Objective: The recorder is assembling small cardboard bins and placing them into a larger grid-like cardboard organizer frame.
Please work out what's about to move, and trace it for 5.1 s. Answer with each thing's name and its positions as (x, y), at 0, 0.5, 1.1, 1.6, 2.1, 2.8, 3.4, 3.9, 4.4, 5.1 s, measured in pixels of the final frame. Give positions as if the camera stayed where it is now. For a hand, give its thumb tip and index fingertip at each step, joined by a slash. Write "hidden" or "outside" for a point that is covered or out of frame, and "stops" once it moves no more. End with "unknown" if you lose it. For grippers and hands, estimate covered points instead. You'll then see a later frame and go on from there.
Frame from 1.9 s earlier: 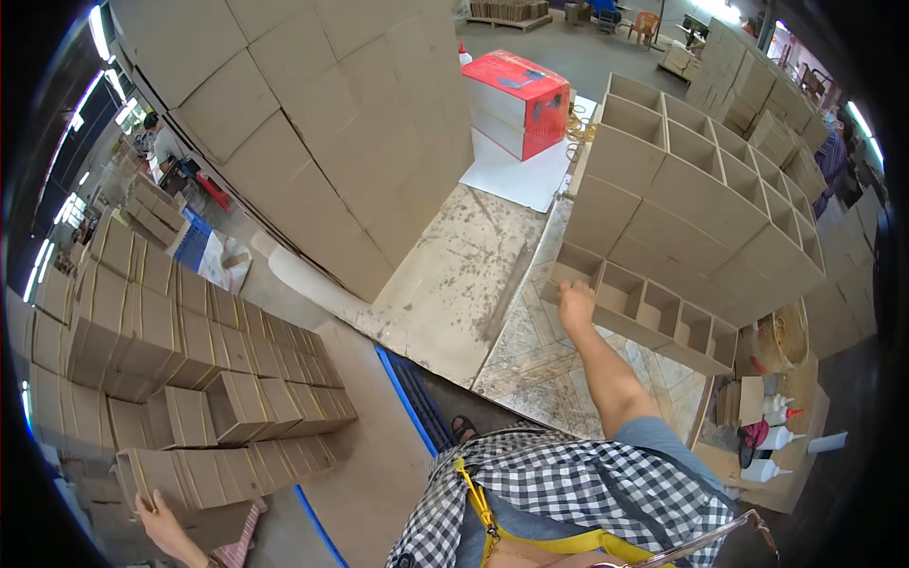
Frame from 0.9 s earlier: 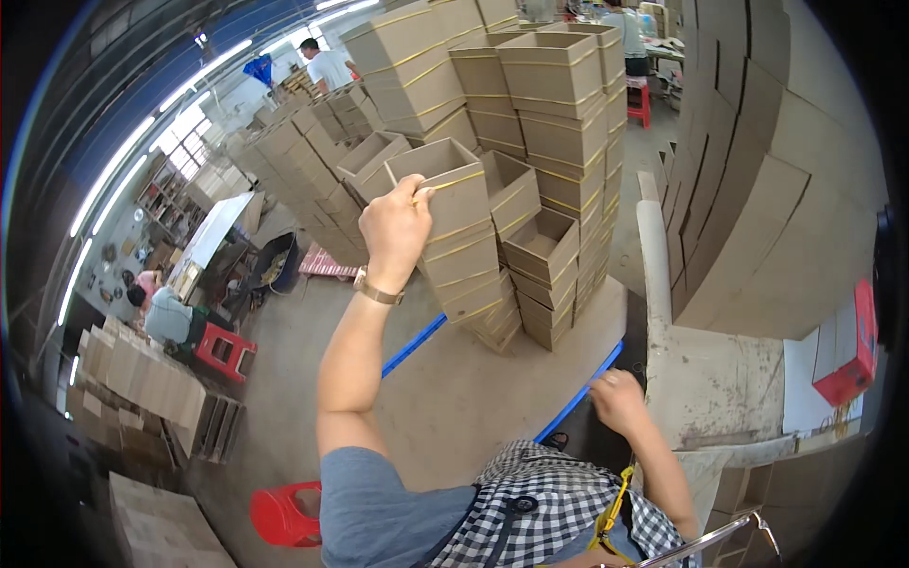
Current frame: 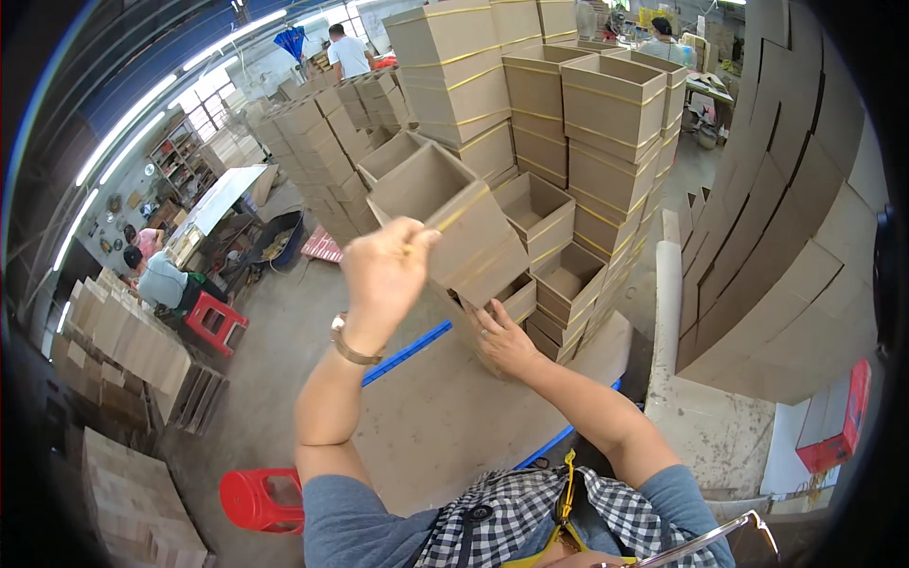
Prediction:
small open cardboard box: (443, 213) (427, 275) (608, 435) (653, 490) (693, 427) (694, 439) stops
small open cardboard box: (490, 294) (515, 321) (648, 486) (657, 552) (660, 561) outside outside outside outside outside
bunch of yellow rubber bands: hidden hidden hidden hidden (634, 563) outside (659, 534) outside outside (635, 541)
left hand: (429, 231)/(419, 234) (373, 324)/(374, 321) (571, 454)/(570, 450) (598, 489)/(597, 489) (663, 446)/(661, 444) (639, 559)/(660, 549) (651, 541)/(640, 545) outside outside (640, 541)/(629, 545)
right hand: (489, 345)/(487, 330) (542, 337)/(537, 320) (666, 483)/(661, 442) (684, 509)/(667, 517) outside/(660, 562) outside unknown

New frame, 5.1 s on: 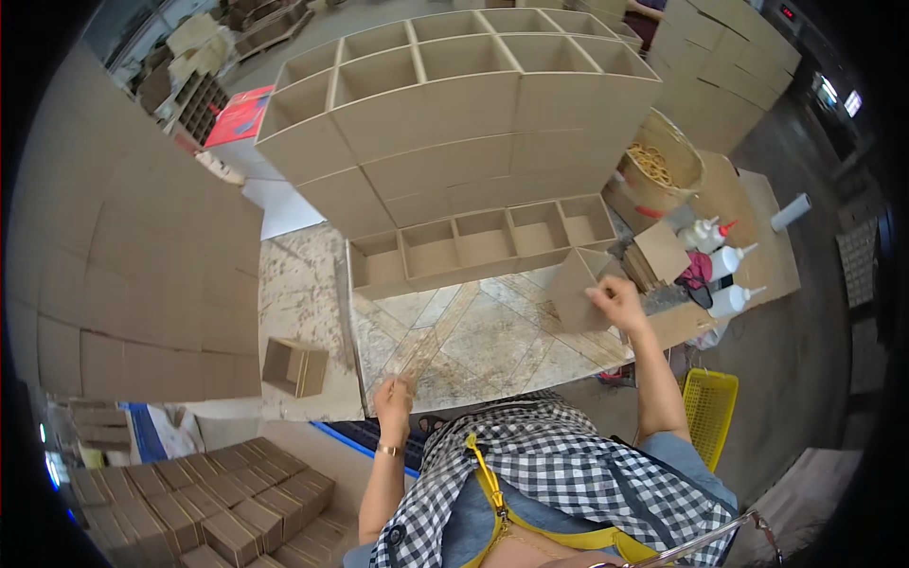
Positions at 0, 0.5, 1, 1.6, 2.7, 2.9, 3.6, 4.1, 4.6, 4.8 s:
small open cardboard box: (294, 368) (294, 368) (294, 368) (294, 368) (287, 361) (318, 358) (408, 369) (496, 363) (487, 369) (468, 340)
small open cardboard box: (588, 290) (595, 276) stops
bunch of yellow rubber bands: (405, 381) (425, 389) (422, 357) (522, 345) (587, 220) (573, 224) (634, 163) hidden hidden hidden
bunch of yellow rubber bands: hidden hidden hidden hidden hidden hidden hidden (449, 342) (342, 359) (441, 353)
left hand: (402, 376)/(412, 381) (423, 383)/(431, 387) (419, 352)/(426, 356) (521, 357)/(543, 341) (286, 366)/(277, 358) (299, 372)/(286, 357) (378, 369)/(370, 356) (433, 355)/(435, 329) (345, 360)/(337, 345) (479, 375)/(464, 343)
right hand: (592, 292)/(601, 298) (591, 309)/(593, 304) (590, 308)/(590, 302) (517, 349)/(507, 330) (585, 222)/(585, 223) (575, 224)/(576, 225) (634, 174)/(639, 169) (456, 337)/(432, 317) (466, 314)/(468, 335) (457, 290)/(473, 307)

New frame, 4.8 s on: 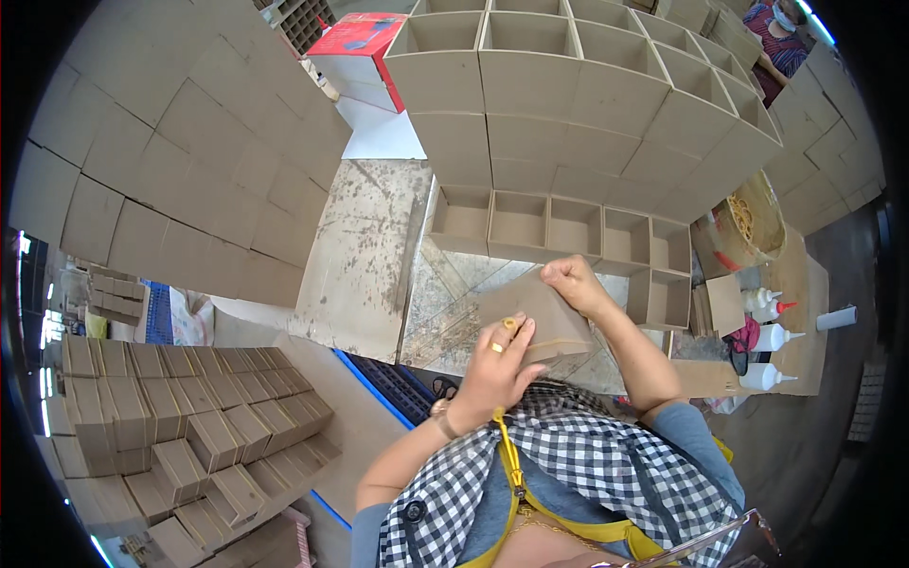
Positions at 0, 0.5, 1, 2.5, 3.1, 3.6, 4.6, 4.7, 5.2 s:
small open cardboard box: (535, 321) (600, 265) (487, 339) (618, 292) stops
small open cardboard box: (214, 439) (214, 439) (214, 439) (214, 439) (214, 439) (214, 439) (363, 415) (375, 410) (389, 407)
bunch of yellow rubber bands: (508, 325) (508, 389) (492, 354) hidden hidden hidden hidden hidden (339, 355)
left hand: (536, 359)/(536, 323) (516, 392)/(492, 401) (488, 347)/(479, 368) (393, 393)/(397, 407) (275, 427)/(258, 422) (222, 427)/(194, 435) (350, 414)/(337, 395) (352, 414)/(346, 400) (348, 358)/(347, 357)
right hand: (541, 268)/(547, 290) (648, 238)/(638, 260) (531, 334)/(531, 338) (600, 326)/(602, 323) (600, 323)/(613, 295) (468, 365)/(466, 358) (346, 372)/(370, 371) (343, 378)/(369, 378) (352, 384)/(363, 365)

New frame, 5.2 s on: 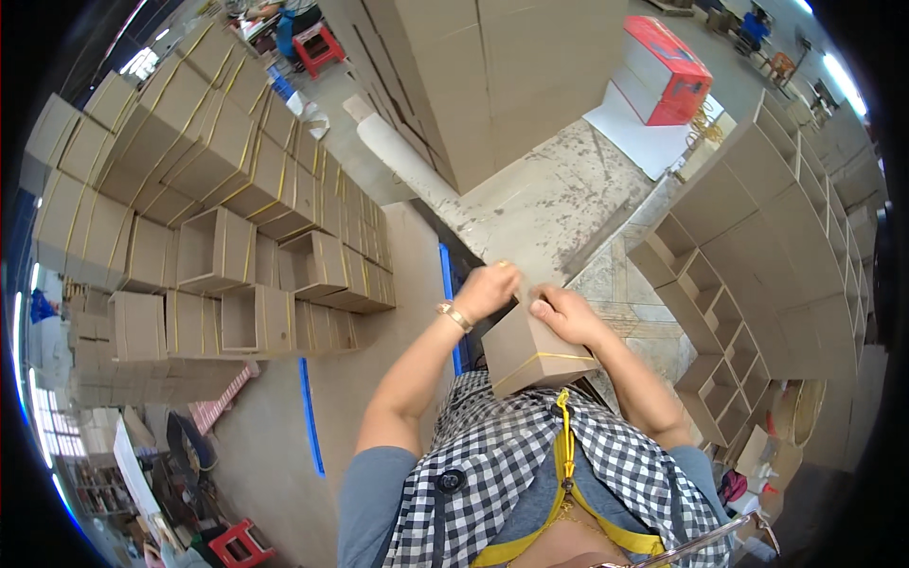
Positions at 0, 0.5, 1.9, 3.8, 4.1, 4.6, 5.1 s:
small open cardboard box: (537, 348) (606, 345) (700, 353) stops
small open cardboard box: (216, 250) (216, 250) (216, 250) (537, 367) (553, 374) (621, 346) (675, 319)
bunch of yellow rubber bands: (507, 270) (559, 337) (458, 346) (504, 319) (531, 333) (576, 355) (472, 340)
left hand: (515, 278)/(513, 277) (576, 350)/(584, 343) (461, 311)/(451, 323) (506, 322)/(494, 328) (467, 275)/(464, 284) (571, 361)/(571, 355) (481, 307)/(475, 325)
right hand: (531, 306)/(534, 296) (609, 326)/(621, 329) (668, 372)/(669, 370) (532, 320)/(520, 316) (554, 343)/(542, 320) (611, 328)/(621, 334) (653, 339)/(658, 335)

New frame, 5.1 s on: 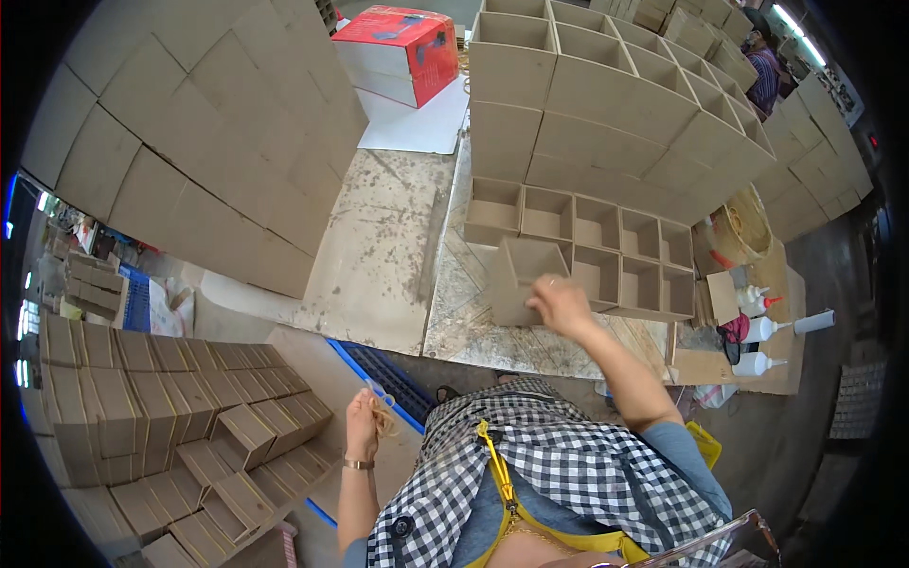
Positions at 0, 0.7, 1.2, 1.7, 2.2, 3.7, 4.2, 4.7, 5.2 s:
small open cardboard box: (232, 507) (232, 507) (232, 507) (256, 480) (418, 422) (445, 357) (452, 378) (448, 348) (439, 326)
bunch of yellow rubber bands: (382, 417) (287, 497) (310, 487) (340, 472) (379, 451) (416, 391) (436, 409) (418, 385) (440, 408)
left hand: (368, 389)/(376, 404) (273, 490)/(263, 489) (255, 508)/(234, 512) (272, 503)/(272, 502) (382, 417)/(388, 411) (426, 385)/(424, 379) (450, 422)/(440, 420) (427, 394)/(421, 377) (443, 424)/(436, 425)
right hand: (534, 301)/(537, 294) (540, 291)/(542, 289) (501, 305)/(495, 286) (346, 433)/(302, 410) (397, 406)/(400, 387) (432, 324)/(463, 326) (430, 358)/(456, 344) (432, 313)/(455, 321) (434, 285)/(449, 287)

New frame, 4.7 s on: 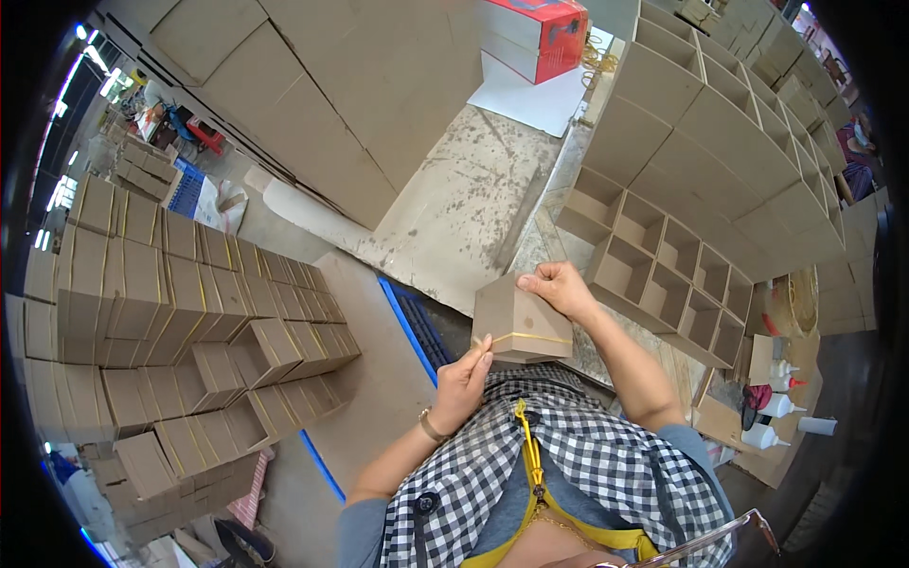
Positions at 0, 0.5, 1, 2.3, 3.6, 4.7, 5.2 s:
small open cardboard box: (523, 319) (514, 296) (574, 247) stops
small open cardboard box: (264, 351) (264, 351) (264, 351) (351, 355) (521, 372) (669, 391) (724, 417)
bunch of yellow rubber bands: (480, 348) (495, 376) (404, 395) (342, 391) (461, 385) (646, 381) (728, 315)
left hand: (486, 360)/(485, 341) (494, 393)/(485, 393) (396, 355)/(399, 382) (336, 389)/(330, 380) (479, 353)/(481, 352) (635, 409)/(645, 399) (719, 326)/(722, 323)
right hand: (516, 281)/(532, 295) (521, 254)/(532, 262) (567, 277)/(562, 270) (392, 352)/(376, 326) (497, 332)/(490, 309) (679, 378)/(683, 393) (733, 427)/(726, 439)

